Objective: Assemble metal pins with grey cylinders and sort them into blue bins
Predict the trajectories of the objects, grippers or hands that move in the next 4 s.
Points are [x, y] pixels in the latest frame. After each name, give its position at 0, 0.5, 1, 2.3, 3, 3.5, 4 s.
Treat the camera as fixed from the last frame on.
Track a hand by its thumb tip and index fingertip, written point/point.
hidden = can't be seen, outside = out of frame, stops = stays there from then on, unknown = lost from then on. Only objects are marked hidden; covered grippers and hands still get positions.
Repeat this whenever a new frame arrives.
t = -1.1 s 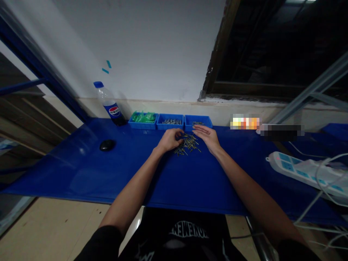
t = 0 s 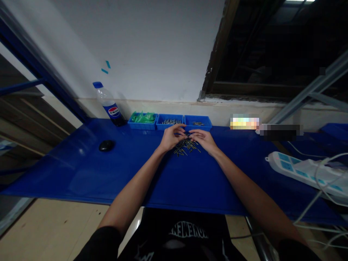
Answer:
thin metal pin: [186, 136] [188, 137] [195, 133] hidden hidden hidden hidden
left hand: [187, 138]/[186, 127] [187, 140]/[187, 130] [180, 141]/[187, 139] [180, 135]/[184, 135] [183, 136]/[186, 133] [178, 139]/[184, 139] [179, 138]/[186, 135]
right hand: [190, 137]/[189, 133] [190, 136]/[190, 136] [196, 132]/[195, 130] [193, 135]/[193, 135] [193, 134]/[193, 131] [197, 131]/[197, 127] [197, 131]/[196, 128]

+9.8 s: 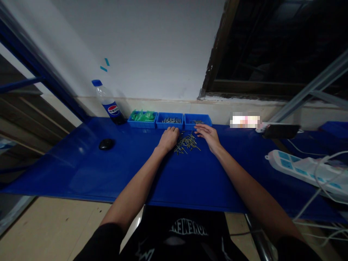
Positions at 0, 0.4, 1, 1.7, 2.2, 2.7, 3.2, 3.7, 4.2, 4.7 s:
left hand: [177, 134]/[178, 135] [184, 134]/[183, 131] [187, 137]/[186, 135] [181, 138]/[183, 140] [176, 136]/[179, 137] [176, 133]/[181, 131] [186, 131]/[184, 130] [189, 134]/[184, 134] [186, 136]/[188, 134] [179, 136]/[182, 137]
right hand: [197, 129]/[196, 126] [194, 132]/[193, 129] [191, 134]/[190, 133] [195, 129]/[195, 123] [195, 130]/[194, 125] [195, 130]/[194, 125] [193, 131]/[192, 127] [191, 135]/[190, 132] [197, 129]/[197, 120] [196, 130]/[195, 123]

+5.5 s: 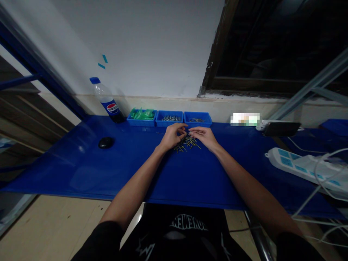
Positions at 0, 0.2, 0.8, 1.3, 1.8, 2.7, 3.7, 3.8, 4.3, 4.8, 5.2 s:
left hand: [185, 135]/[188, 127] [185, 135]/[188, 127] [173, 135]/[175, 134] [168, 136]/[173, 135] [170, 135]/[174, 135] [170, 134]/[176, 133] [189, 133]/[190, 129] [187, 133]/[191, 131] [179, 133]/[188, 132] [190, 132]/[195, 123] [189, 131]/[192, 129]
right hand: [190, 134]/[189, 131] [189, 134]/[189, 132] [194, 129]/[194, 123] [194, 129]/[193, 124] [194, 129]/[193, 125] [195, 129]/[194, 126] [194, 128]/[194, 126] [195, 126]/[197, 119] [198, 127]/[197, 125] [194, 131]/[194, 130] [198, 126]/[198, 126]

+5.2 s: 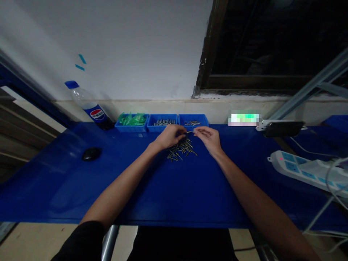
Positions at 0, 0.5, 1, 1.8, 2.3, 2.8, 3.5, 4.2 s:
left hand: [184, 136]/[187, 134] [177, 139]/[185, 142] [176, 137]/[184, 136] [182, 139]/[186, 132] [181, 138]/[187, 135] unknown
right hand: [194, 131]/[194, 130] [193, 132]/[192, 127] [193, 133]/[192, 129] [188, 137]/[187, 135] [192, 132]/[190, 128] [197, 130]/[195, 129] [194, 132]/[193, 131] [191, 135]/[192, 125]

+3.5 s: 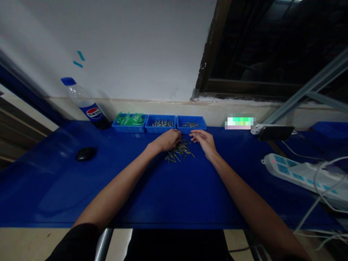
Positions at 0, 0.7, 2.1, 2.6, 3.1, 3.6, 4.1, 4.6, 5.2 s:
left hand: [179, 139]/[179, 141] [177, 141]/[178, 140] [180, 141]/[179, 138] [178, 140]/[178, 142] [182, 138]/[183, 134] [182, 143]/[183, 137] [178, 141]/[184, 140] [177, 141]/[181, 144] [180, 144]/[185, 146]
right hand: [193, 133]/[191, 132] [189, 136]/[190, 127] [190, 135]/[188, 131] [190, 136]/[189, 128] [187, 139]/[186, 135] [187, 138]/[186, 137] [190, 135]/[190, 125] [190, 135]/[189, 128] [193, 133]/[191, 128]

